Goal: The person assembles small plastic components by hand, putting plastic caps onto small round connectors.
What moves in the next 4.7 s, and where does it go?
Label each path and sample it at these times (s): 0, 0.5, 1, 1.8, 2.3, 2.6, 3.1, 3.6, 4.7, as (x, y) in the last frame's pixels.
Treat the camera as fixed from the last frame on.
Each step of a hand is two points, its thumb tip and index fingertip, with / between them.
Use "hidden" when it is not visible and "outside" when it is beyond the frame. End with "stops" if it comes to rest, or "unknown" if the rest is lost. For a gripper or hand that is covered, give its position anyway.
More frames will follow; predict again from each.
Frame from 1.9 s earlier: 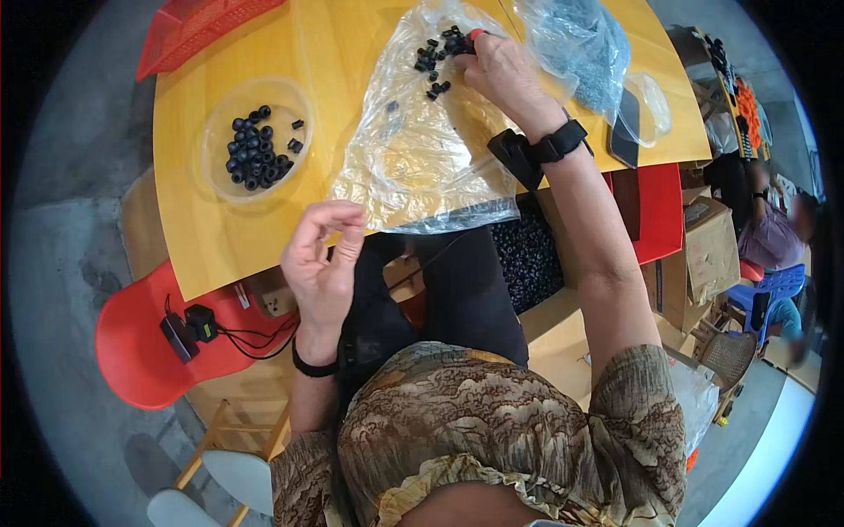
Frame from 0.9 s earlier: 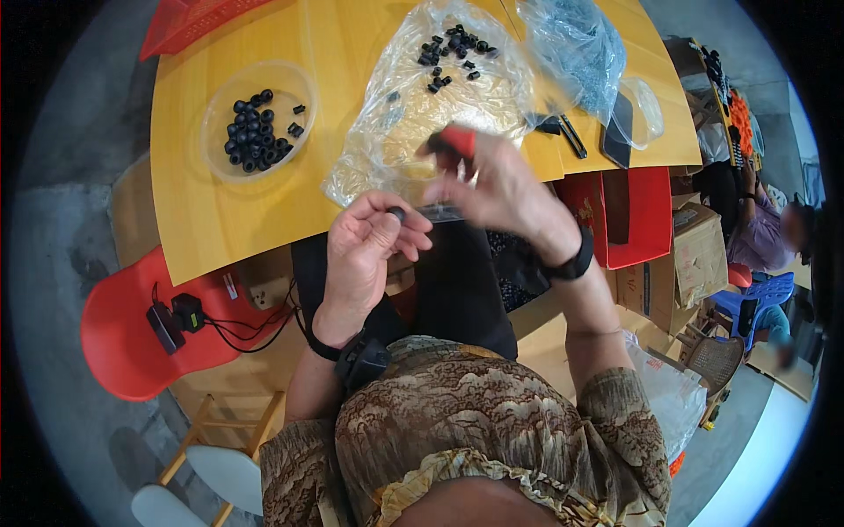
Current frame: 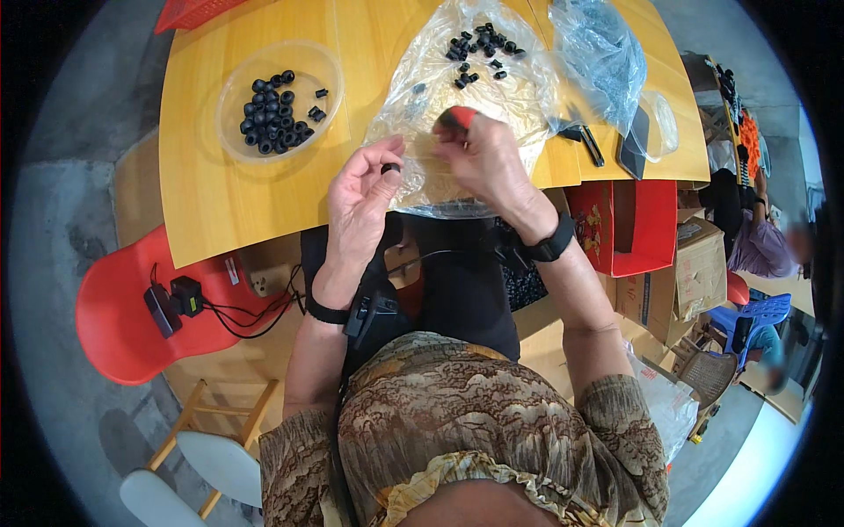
round black plastic connector shell: (390, 169) (420, 231) (445, 286) (457, 292) (448, 282) (436, 259) (421, 249) (424, 276) (455, 349)
small metal spring: hidden (463, 240) (457, 291) hidden hidden (441, 261) (425, 250) (428, 276) (461, 349)
small black cylindrical plastic cap: hidden hidden hidden hidden hidden hidden (493, 62) (505, 202) (487, 356)
left hand: (402, 170)/(403, 165) (431, 239)/(435, 212) (451, 289)/(456, 271) (463, 306)/(455, 282) (460, 294)/(450, 274) (440, 267)/(437, 256) (425, 256)/(423, 245) (429, 287)/(425, 269) (467, 361)/(454, 335)
right hand: (442, 147)/(444, 136) (470, 242)/(473, 229) (460, 297)/(473, 289) (469, 298)/(481, 291) (453, 300)/(468, 286) (475, 235)/(477, 224) (493, 72)/(509, 69) (498, 213)/(508, 198) (481, 361)/(491, 349)

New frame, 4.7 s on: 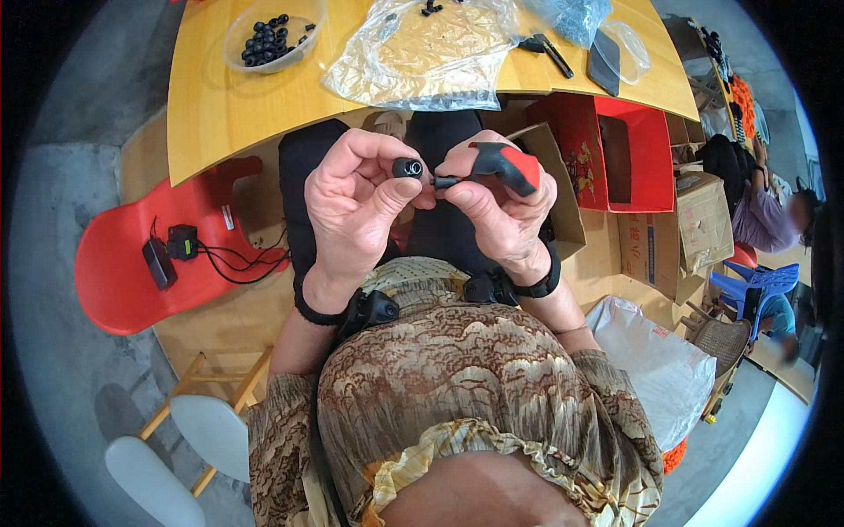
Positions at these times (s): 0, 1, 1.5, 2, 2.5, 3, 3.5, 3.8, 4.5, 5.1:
round black plastic connector shell: (407, 169) (419, 183) (427, 190) (429, 190) (434, 194) (438, 192) (437, 200) (434, 190) (428, 166) (434, 178)
small metal spring: (414, 169) (430, 184) hidden hidden hidden hidden hidden hidden hidden hidden
small black cylindrical plastic cap: (446, 182) (447, 186) (448, 190) (449, 191) (453, 196) (458, 192) (456, 202) (449, 190) (442, 166) (447, 181)
left hand: (421, 179)/(407, 157) (431, 191)/(417, 170) (430, 187)/(424, 176) (437, 187)/(429, 178) (446, 192)/(430, 185) (448, 191)/(438, 181) (449, 193)/(435, 194) (445, 188)/(437, 188) (435, 159)/(433, 157) (450, 169)/(441, 165)
right hand: (440, 188)/(449, 173) (443, 193)/(457, 178) (445, 195)/(461, 182) (447, 198)/(463, 187) (450, 203)/(467, 188) (458, 198)/(471, 192) (450, 206)/(465, 202) (447, 201)/(458, 192) (439, 180)/(449, 168) (442, 186)/(432, 179)

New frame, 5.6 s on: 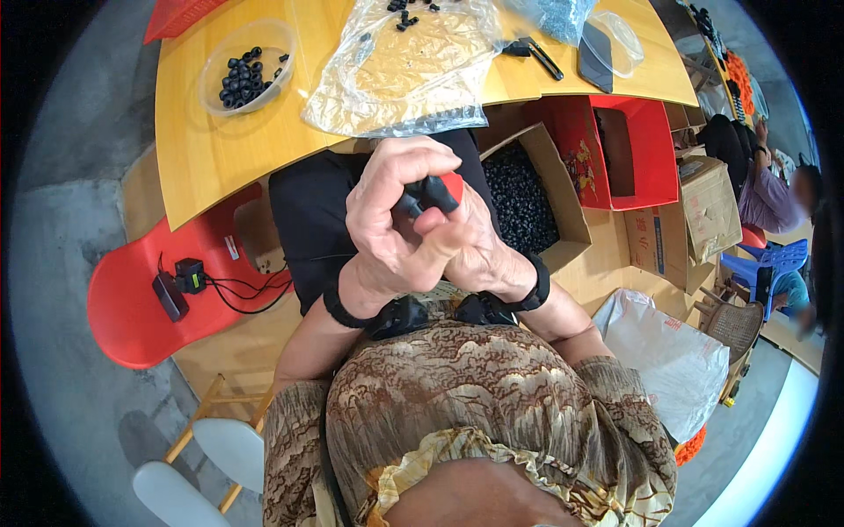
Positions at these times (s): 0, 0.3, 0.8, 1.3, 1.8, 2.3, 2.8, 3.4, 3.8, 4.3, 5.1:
round black plastic connector shell: (407, 204) (411, 212) (429, 199) (423, 201) (425, 210) (425, 202) (429, 190) (427, 177) (426, 171) (418, 178) (417, 190)
small black cylindrical plastic cap: (417, 212) (427, 210) (443, 206) (440, 201) (440, 210) (438, 203) (441, 194) (438, 186) (436, 182) (433, 175) (436, 193)
left hand: (477, 216)/(449, 169) (464, 188)/(459, 172) (446, 207)/(446, 174) (433, 200)/(424, 189) (432, 197)/(423, 197) (440, 202)/(432, 197) (441, 198)/(444, 180) (443, 129)/(446, 130) (436, 171)/(436, 152) (425, 177)/(424, 164) (418, 185)/(419, 172)
right hand: (417, 222)/(402, 209) (414, 234)/(413, 230) (460, 214)/(416, 199) (436, 205)/(442, 181) (438, 210)/(447, 208) (437, 203)/(444, 197) (451, 197)/(412, 193) (437, 166)/(418, 177) (453, 150)/(420, 163) (440, 167)/(437, 150) (435, 203)/(441, 186)

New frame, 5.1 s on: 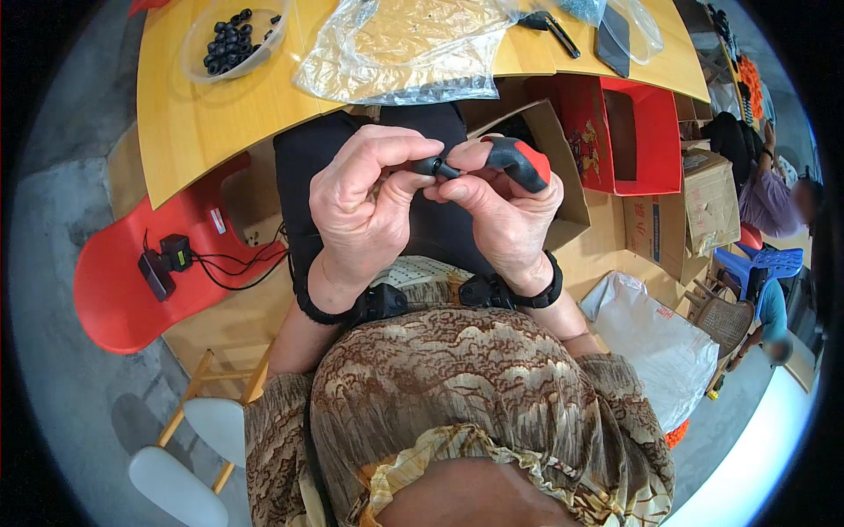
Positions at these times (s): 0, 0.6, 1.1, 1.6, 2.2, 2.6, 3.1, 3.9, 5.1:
round black plastic connector shell: (426, 166) (428, 175) (434, 175) (436, 178) (430, 180) (430, 171) (433, 162) (428, 157) (407, 168)
left hand: (427, 161)/(430, 146) (425, 167)/(435, 157) (432, 172)/(436, 162) (428, 169)/(436, 165) (444, 172)/(436, 165) (443, 172)/(440, 164) (484, 141)/(488, 127) (436, 158)/(444, 144) (419, 170)/(405, 151)
right hand: (445, 183)/(454, 164) (449, 184)/(457, 179) (452, 183)/(463, 181) (450, 179)/(458, 181) (441, 184)/(440, 155) (455, 176)/(420, 174) (440, 172)/(427, 164) (464, 149)/(432, 143) (437, 179)/(440, 159)

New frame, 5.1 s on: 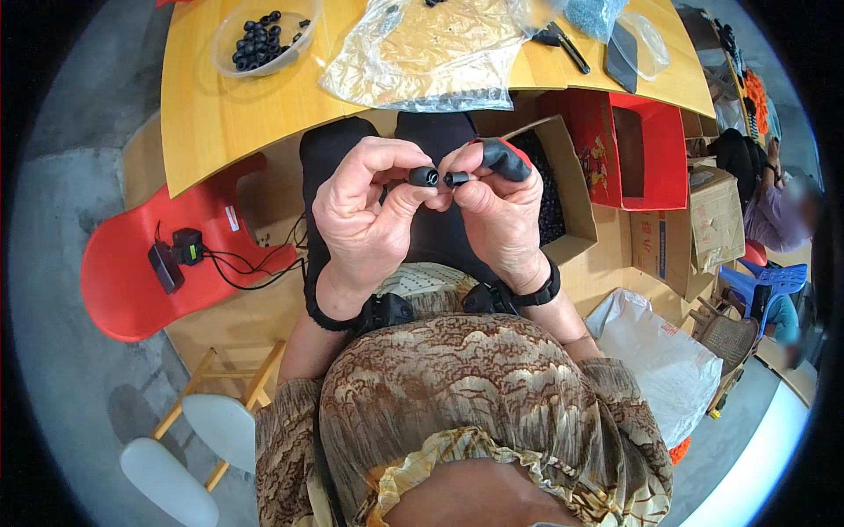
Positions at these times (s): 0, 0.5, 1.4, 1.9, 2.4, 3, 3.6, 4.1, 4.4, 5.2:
round black plastic connector shell: (423, 177) (428, 168) (430, 169) (427, 169) (437, 176) (440, 184) (434, 180) (434, 182) (441, 153) (460, 120)
small black cylindrical plastic cap: (456, 178) (459, 170) (453, 170) (445, 174) (456, 177) (454, 186) (448, 182) hidden hidden (473, 126)
left hand: (434, 179)/(422, 160) (434, 170)/(427, 152) (431, 167)/(429, 155) (431, 165)/(426, 158) (442, 169)/(431, 163) (438, 177)/(436, 172) (433, 177)/(434, 171) (445, 182)/(443, 174) (488, 175)/(479, 113) (457, 123)/(467, 96)
right hand: (451, 188)/(454, 169) (454, 182)/(460, 161) (448, 187)/(459, 164) (448, 184)/(456, 172) (455, 181)/(467, 176) (457, 184)/(463, 185) (445, 179)/(454, 180) (447, 184)/(427, 191) (450, 169)/(436, 160) (488, 115)/(451, 132)

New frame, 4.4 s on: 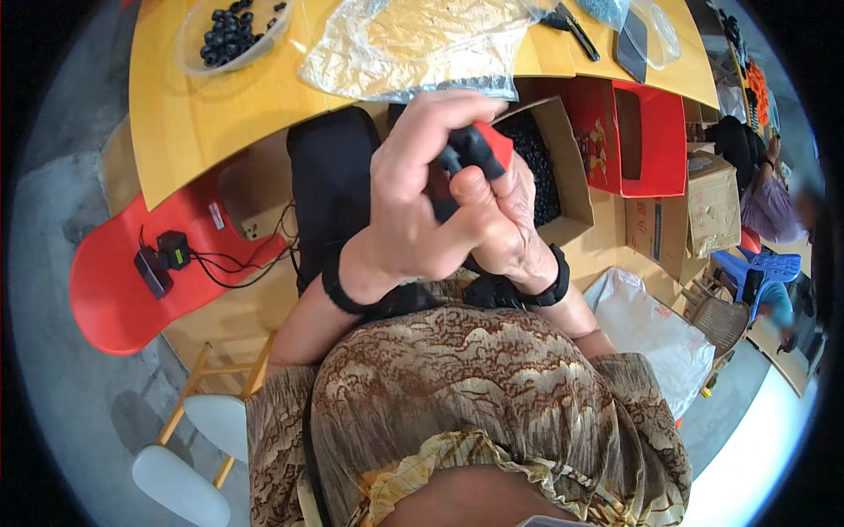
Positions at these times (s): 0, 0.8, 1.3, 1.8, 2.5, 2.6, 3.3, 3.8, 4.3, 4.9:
round black plastic connector shell: (447, 159) (467, 118) (442, 163) (434, 174) (442, 177) (442, 177) (449, 177) (453, 179) (452, 174) (451, 165)
small black cylindrical plastic cap: hidden (481, 126) (461, 166) (456, 178) (462, 178) (460, 178) (468, 180) (476, 182) (491, 166) (488, 163)
left hand: (504, 192)/(490, 113) (465, 125)/(474, 89) (448, 154)/(450, 145) (438, 165)/(436, 157) (448, 168)/(446, 160) (445, 168)/(446, 161) (449, 167)/(451, 166) (454, 172)/(456, 164) (457, 177)/(454, 158) (458, 174)/(449, 156)
right hand: (457, 178)/(439, 164) (499, 114)/(455, 131) (465, 165)/(461, 137) (448, 195)/(466, 174) (463, 185)/(474, 168) (463, 184)/(471, 170) (473, 180)/(478, 179) (473, 188)/(483, 175) (506, 165)/(494, 151) (508, 159)/(490, 148)

